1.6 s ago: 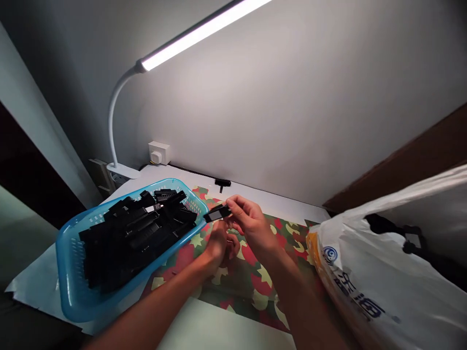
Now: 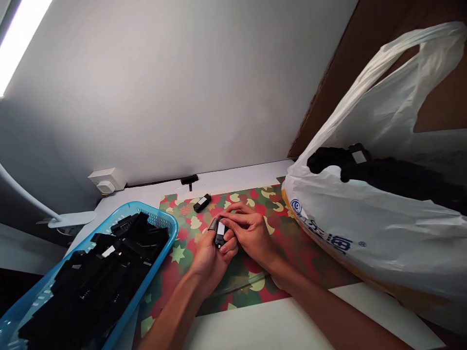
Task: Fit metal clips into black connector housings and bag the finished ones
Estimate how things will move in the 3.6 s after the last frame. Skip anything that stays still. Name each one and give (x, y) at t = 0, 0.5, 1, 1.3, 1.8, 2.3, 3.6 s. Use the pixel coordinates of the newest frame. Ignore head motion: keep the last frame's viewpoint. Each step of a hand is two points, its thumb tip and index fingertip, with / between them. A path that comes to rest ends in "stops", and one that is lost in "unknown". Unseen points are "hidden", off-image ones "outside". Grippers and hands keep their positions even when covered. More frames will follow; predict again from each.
left hand: (226, 221)/(226, 225) (214, 215)/(216, 218) unknown
right hand: (223, 216)/(217, 221) (220, 239)/(211, 229) (219, 242)/(214, 245) (218, 241)/(214, 250) (220, 242)/(212, 212) (223, 243)/(207, 216) (222, 231)/(214, 214)

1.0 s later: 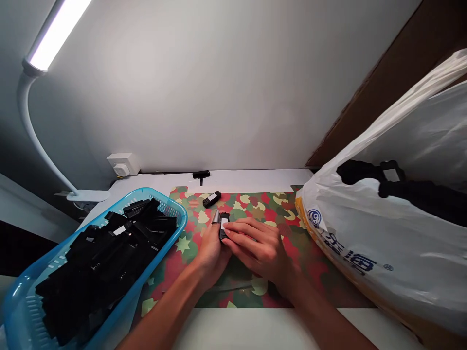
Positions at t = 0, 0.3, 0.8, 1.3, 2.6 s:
right hand: (226, 237)/(222, 239) (226, 235)/(221, 244) (227, 237)/(224, 206) (229, 239)/(218, 210) (231, 226)/(225, 209)

